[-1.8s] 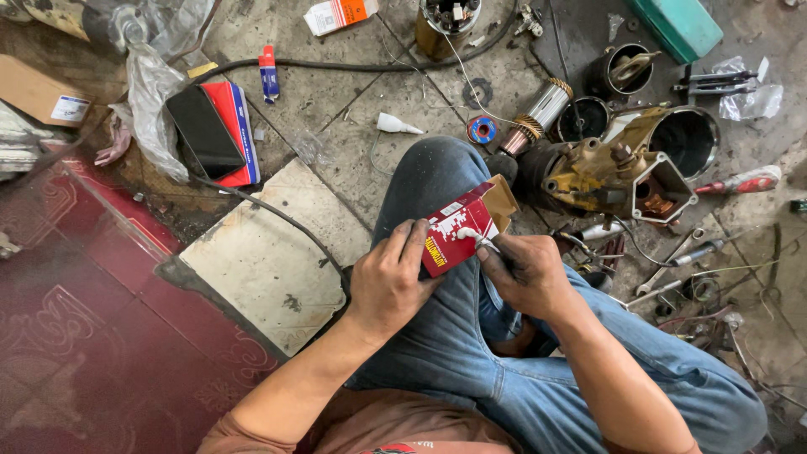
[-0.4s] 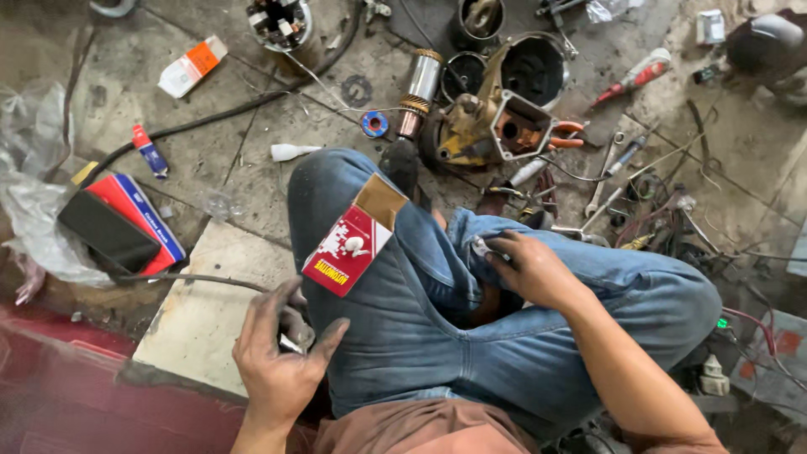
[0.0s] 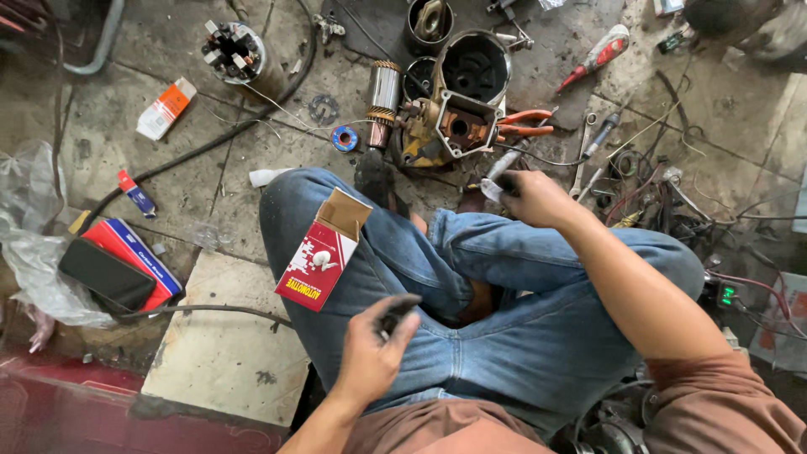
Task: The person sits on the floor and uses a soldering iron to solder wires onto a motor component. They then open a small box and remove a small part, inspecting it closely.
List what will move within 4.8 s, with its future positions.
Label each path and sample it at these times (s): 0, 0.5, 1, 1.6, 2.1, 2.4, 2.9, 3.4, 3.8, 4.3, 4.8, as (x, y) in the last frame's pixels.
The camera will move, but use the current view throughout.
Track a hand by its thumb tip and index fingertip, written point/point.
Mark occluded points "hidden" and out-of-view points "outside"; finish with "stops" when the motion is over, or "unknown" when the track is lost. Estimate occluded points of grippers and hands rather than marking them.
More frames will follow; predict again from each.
small crumpled white paste tube: (492, 189) (452, 198) (467, 193) (482, 196) (481, 204) (481, 206) (480, 213) (566, 74) (592, 63) stops
small silver tube of black paste: hidden hidden hidden hidden hidden hidden hidden hidden (437, 233) (455, 225) (441, 238)
left hand: (414, 318)/(415, 304) (459, 186)/(457, 183) (468, 197)/(466, 188) (473, 198)/(474, 198) (470, 207)/(473, 204) (470, 209)/(471, 208) (474, 217)/(474, 214) (459, 199)/(456, 181) (436, 207)/(441, 195) (450, 217)/(452, 226) (441, 261)/(435, 261)
right hand: (501, 195)/(504, 186) (476, 196)/(468, 186) (452, 195)/(455, 181) (503, 187)/(497, 175) (496, 205)/(487, 192) (492, 204)/(484, 194) (484, 201)/(486, 204) (559, 131)/(549, 143) (474, 211)/(466, 214) (469, 223)/(465, 220) (506, 203)/(500, 208)

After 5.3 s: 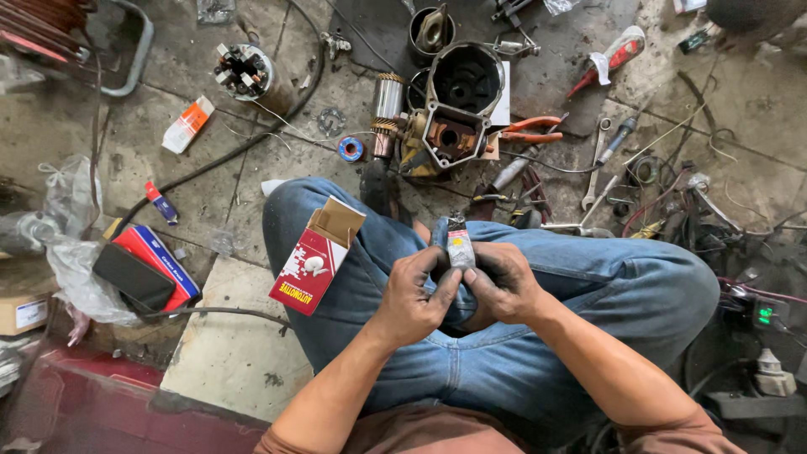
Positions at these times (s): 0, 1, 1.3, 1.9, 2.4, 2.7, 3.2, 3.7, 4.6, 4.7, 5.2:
red automotive cardboard box: (313, 264) (313, 264) (313, 264) (313, 264) (313, 264) (313, 264) (313, 264) (313, 264) (421, 255) (430, 256) (460, 256)
small silver tube of black paste: (460, 246) (464, 273) (457, 271) (467, 280) (464, 276) (465, 284) (445, 280) (384, 237) (481, 249) (487, 250) (518, 253)
left hand: (460, 274)/(451, 274) (461, 292)/(464, 287) (454, 286)/(460, 277) (463, 295)/(466, 291) (460, 287)/(459, 284) (461, 296)/(462, 294) (442, 283)/(449, 277) (340, 315)/(271, 304) (430, 301)/(388, 239) (437, 305)/(396, 242) (463, 305)/(424, 238)
right hand: (468, 272)/(453, 257) (473, 293)/(457, 280) (468, 287)/(452, 272) (475, 294)/(462, 287) (469, 286)/(461, 273) (467, 294)/(458, 291) (445, 288)/(446, 272) (388, 249)/(380, 237) (504, 265)/(501, 247) (511, 267)/(508, 249) (533, 272)/(548, 255)

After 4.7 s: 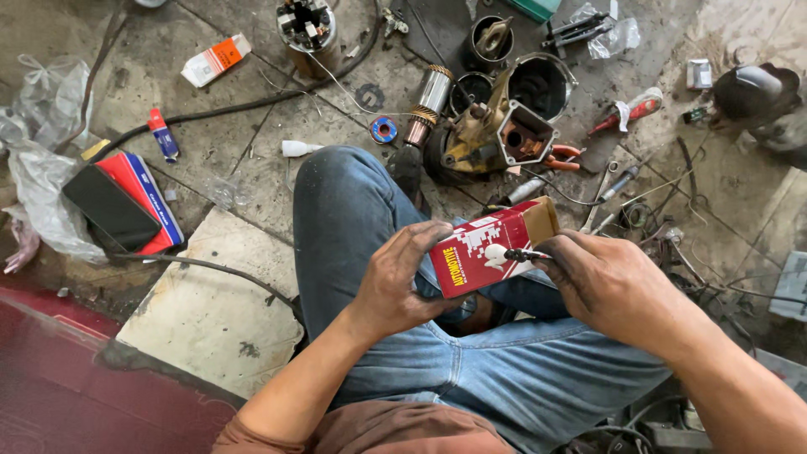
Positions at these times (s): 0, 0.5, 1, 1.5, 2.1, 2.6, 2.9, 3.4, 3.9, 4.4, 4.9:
red automotive cardboard box: (489, 248) (515, 254) (523, 250) (525, 247) (555, 236) (639, 227) (646, 234) (637, 234) (634, 227) (639, 232) (636, 237)
small silver tube of black paste: (528, 255) (555, 264) (569, 260) (563, 259) (592, 251) (675, 246) (669, 260) (663, 260) (683, 250) (673, 259) (663, 266)
left hand: (467, 299)/(447, 229) (490, 303)/(474, 232) (497, 295)/(486, 227) (491, 292)/(489, 227) (514, 283)/(516, 203) (569, 269)/(594, 173) (577, 276)/(602, 187) (574, 274)/(597, 191) (576, 270)/(595, 184) (581, 275)/(601, 189) (572, 283)/(601, 194)
right hand: (548, 275)/(551, 258) (567, 284)/(585, 270) (601, 290)/(581, 245) (588, 289)/(587, 263) (618, 287)/(614, 254) (712, 289)/(729, 262) (693, 298)/(711, 266) (674, 293)/(693, 269) (683, 285)/(703, 236) (696, 300)/(698, 240) (681, 308)/(690, 268)

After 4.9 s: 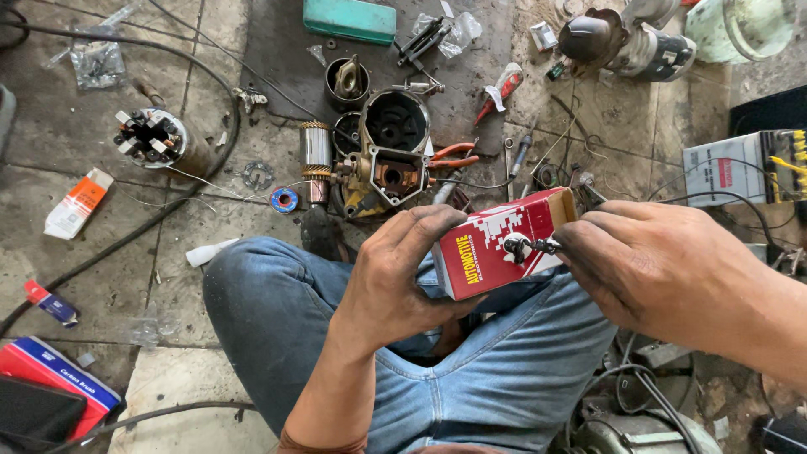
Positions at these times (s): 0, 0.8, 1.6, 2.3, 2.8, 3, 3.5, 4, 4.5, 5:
red automotive cardboard box: (503, 245) (498, 237) (481, 225) (269, 326) (262, 335) stops
small silver tube of black paste: (551, 246) (552, 239) (553, 244) (329, 312) (342, 301) (339, 320) (311, 361) (316, 352) (332, 350) (331, 364)
left hand: (479, 298)/(461, 215) (481, 290)/(453, 210) (464, 272)/(432, 200) (295, 355)/(226, 335) (285, 387)/(180, 368) (317, 405)/(290, 407) (304, 375)/(316, 382) (307, 379)/(305, 378) (331, 375)/(332, 380) (326, 375)/(341, 375)
right hand: (581, 277)/(571, 240) (573, 267)/(571, 222) (568, 266)/(567, 227) (337, 314)/(331, 325) (352, 325)/(338, 303) (346, 339)/(343, 342) (334, 375)/(349, 382) (339, 368)/(332, 371) (350, 364)/(346, 374) (346, 368)/(333, 370)

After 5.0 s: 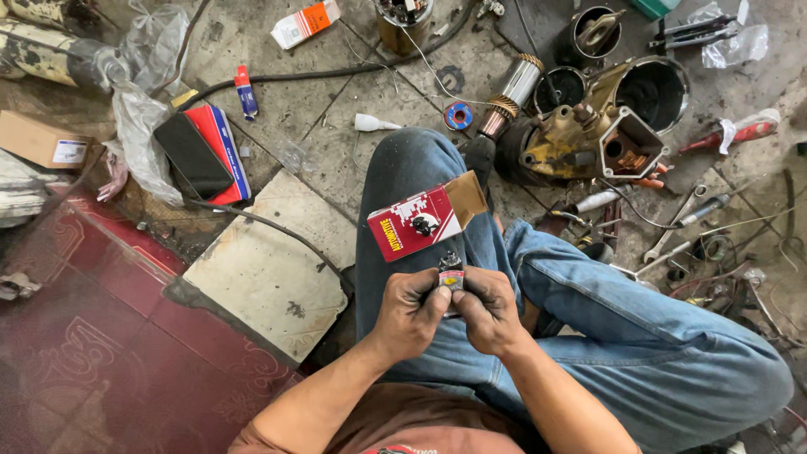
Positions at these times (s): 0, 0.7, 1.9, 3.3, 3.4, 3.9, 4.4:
small silver tube of black paste: (450, 280) (452, 286) (453, 274) (444, 271) (442, 273) (445, 258) (438, 262)
left hand: (447, 286)/(455, 294) (443, 285)/(443, 294) (447, 282)/(442, 282) (439, 284)/(454, 290) (442, 292)/(449, 289) (436, 273)/(449, 268) (431, 273)/(443, 274)
right hand: (457, 292)/(443, 286) (459, 291)/(446, 290) (461, 291)/(483, 270) (455, 287)/(455, 287) (454, 289)/(455, 290) (455, 261)/(451, 257) (443, 273)/(441, 273)

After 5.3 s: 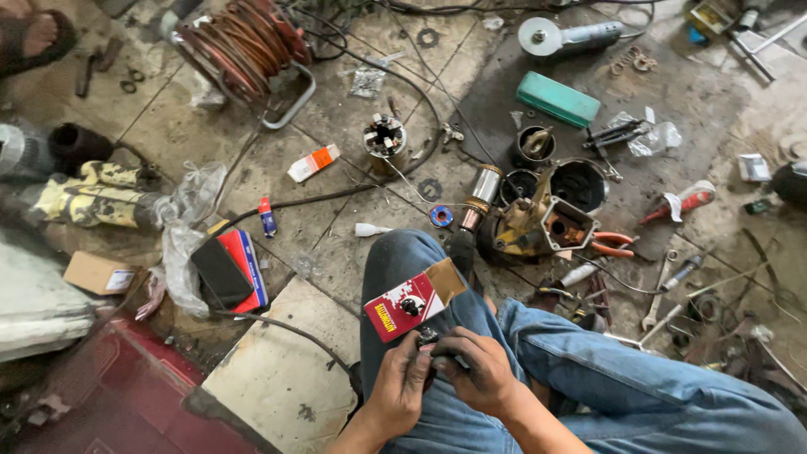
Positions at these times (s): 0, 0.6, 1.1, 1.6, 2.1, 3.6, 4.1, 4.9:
red automotive cardboard box: (411, 303) (411, 303) (411, 303) (411, 303) (411, 303) (422, 313) (430, 303) (458, 306)
small silver tube of black paste: (427, 339) (432, 342) (443, 362) (442, 364) (461, 337) hidden (547, 333) hidden
left hand: (428, 354)/(435, 355) (429, 354)/(430, 359) (437, 367)/(432, 384) (435, 367)/(432, 390) (432, 382)/(433, 386) (423, 348)/(388, 312) (425, 344)/(372, 296) (441, 341)/(409, 293)
right hand: (437, 360)/(436, 345) (440, 354)/(437, 354) (448, 371)/(449, 375) (447, 373)/(447, 379) (462, 340)/(460, 340) (473, 340)/(474, 325) (548, 341)/(559, 330) (530, 315)/(536, 302)

